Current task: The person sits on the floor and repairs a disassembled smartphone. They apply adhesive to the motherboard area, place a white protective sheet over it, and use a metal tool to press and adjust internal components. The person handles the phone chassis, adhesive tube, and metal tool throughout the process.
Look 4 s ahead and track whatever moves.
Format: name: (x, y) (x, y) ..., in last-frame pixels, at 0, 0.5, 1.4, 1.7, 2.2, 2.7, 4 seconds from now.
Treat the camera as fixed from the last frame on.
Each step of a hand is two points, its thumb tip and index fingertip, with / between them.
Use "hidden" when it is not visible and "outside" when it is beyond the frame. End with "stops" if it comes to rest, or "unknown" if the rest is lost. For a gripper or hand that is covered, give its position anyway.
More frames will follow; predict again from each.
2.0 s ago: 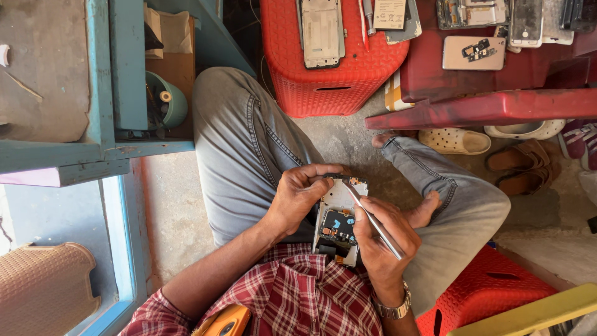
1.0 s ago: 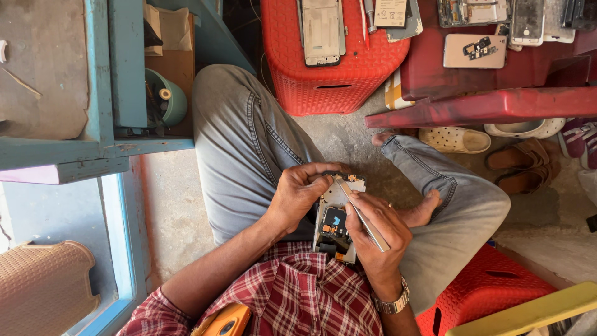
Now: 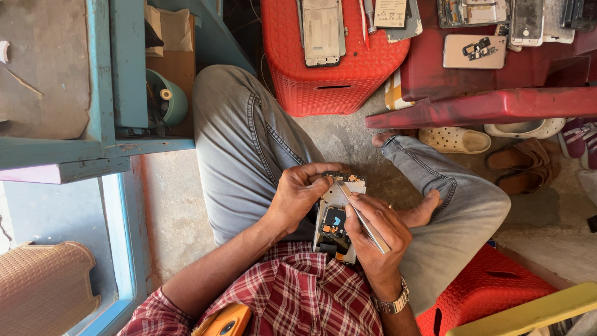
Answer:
metal tweezers: (363, 216) (361, 215) (361, 216) (360, 216) (386, 215) (425, 214) (377, 228)
right hand: (348, 207)/(354, 194) (346, 205)/(353, 194) (347, 205)/(353, 193) (346, 205)/(353, 194) (374, 206)/(381, 195) (421, 209)/(415, 199) (371, 222)/(371, 210)

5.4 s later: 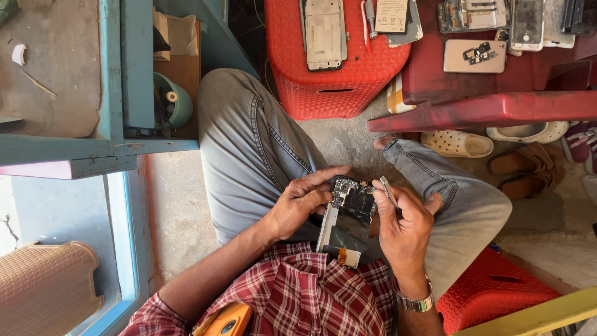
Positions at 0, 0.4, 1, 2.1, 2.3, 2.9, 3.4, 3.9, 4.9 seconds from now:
metal tweezers: (392, 199) (390, 199) (385, 201) (400, 191) (408, 200) (405, 207) (397, 200) (393, 202) (387, 199)
left hand: (326, 193)/(344, 170) (326, 196)/(344, 171) (336, 196)/(346, 172) (333, 194)/(347, 176) (332, 195)/(346, 177) (334, 197)/(345, 176) (335, 199)/(346, 179) (338, 195)/(348, 182) (343, 199)/(348, 180)
right hand: (377, 191)/(377, 182) (375, 191)/(376, 185) (374, 193)/(378, 182) (376, 195)/(374, 184) (377, 198)/(383, 189) (375, 202)/(385, 193) (375, 202)/(379, 202) (375, 197)/(383, 199) (369, 208)/(365, 208)

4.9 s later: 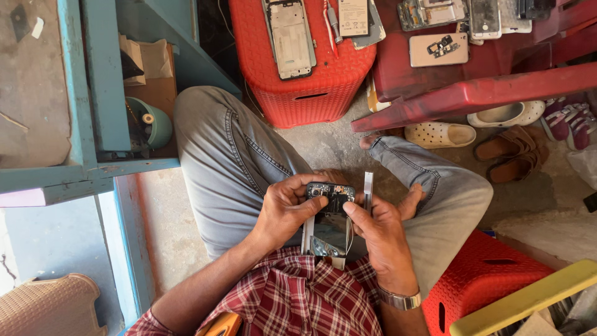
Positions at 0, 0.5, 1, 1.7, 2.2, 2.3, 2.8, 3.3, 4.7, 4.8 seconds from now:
opened smartphone chassis with motherboard: (328, 224) (329, 223) (331, 217) (332, 194) (329, 197) (328, 199) (333, 202) (338, 179) (348, 139) (348, 139)
metal tweezers: (368, 195) (369, 193) (376, 178) (372, 210) (375, 214) (375, 213) (378, 211) (372, 180) (403, 142) (400, 145)
left hand: (324, 200)/(327, 181) (326, 200)/(326, 179) (330, 187)/(337, 180) (323, 163)/(328, 160) (316, 172)/(318, 168) (314, 174)/(316, 170) (315, 181)/(316, 178) (321, 157)/(319, 155) (331, 115)/(334, 110) (331, 114)/(334, 109)
right hand: (350, 206)/(347, 206) (349, 203)/(351, 206) (361, 189)/(354, 190) (352, 217)/(355, 208) (357, 212)/(357, 213) (357, 211)/(357, 215) (359, 201)/(367, 219) (364, 175)/(380, 191) (383, 148)/(378, 139) (378, 154)/(376, 144)

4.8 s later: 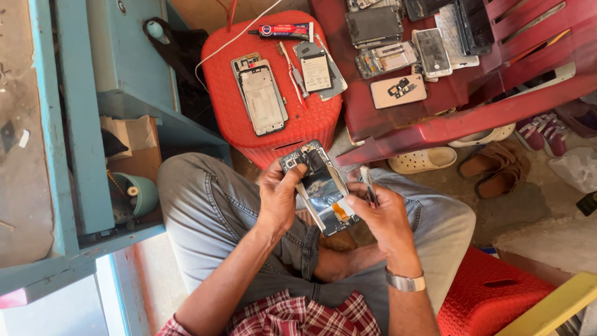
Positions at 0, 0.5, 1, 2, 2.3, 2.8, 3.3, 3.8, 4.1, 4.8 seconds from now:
opened smartphone chassis with motherboard: (320, 188) (322, 192) (327, 202) (315, 201) (311, 198) (312, 200) (318, 211) (317, 213) (324, 222) (323, 224)
metal tweezers: (369, 188) (369, 186) (368, 182) (359, 193) (357, 197) (353, 194) (359, 189) (355, 189) (355, 187) (354, 192)
left hand: (301, 167)/(303, 163) (304, 170)/(303, 169) (312, 180)/(311, 182) (302, 174)/(304, 169) (297, 171)/(299, 166) (301, 174)/(302, 170) (311, 184)/(312, 182) (314, 186)/(314, 183) (323, 196)/(325, 193) (325, 191)/(327, 190)
right hand: (350, 198)/(348, 188) (349, 196)/(348, 193) (349, 193)/(349, 197) (342, 209)/(339, 209) (345, 214)/(337, 208) (341, 214)/(338, 211) (344, 203)/(343, 207) (341, 195)/(338, 200) (337, 197)/(332, 192) (333, 201)/(336, 205)

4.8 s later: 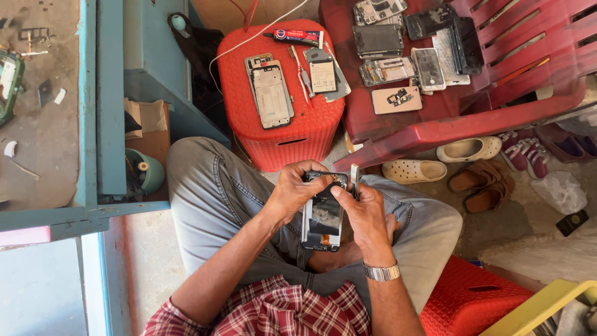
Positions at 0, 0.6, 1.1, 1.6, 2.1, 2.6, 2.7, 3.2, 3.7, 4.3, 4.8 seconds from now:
opened smartphone chassis with motherboard: (325, 211) (322, 215) (325, 216) (323, 216) (324, 215) (324, 220) (323, 221) (325, 225) (327, 232) stops
metal tweezers: (354, 183) (354, 181) (357, 180) (355, 180) (359, 179) (353, 182) (352, 182) (355, 184) (361, 188) stops
left hand: (329, 179)/(330, 178) (312, 171)/(322, 177) (303, 170)/(315, 176) (306, 175)/(311, 178) (310, 187)/(315, 187) (308, 187)/(312, 189) (307, 188)/(311, 190) (309, 196)/(312, 197) (311, 199)/(315, 201) stops
right hand: (335, 191)/(337, 195) (335, 191)/(333, 190) (337, 190)/(333, 188) (336, 190)/(337, 193) (339, 190)/(335, 186) (333, 194)/(329, 188) (330, 195)/(329, 189) (331, 200)/(328, 192) (332, 201)/(332, 192) (335, 206)/(338, 193) (334, 207)/(337, 189)

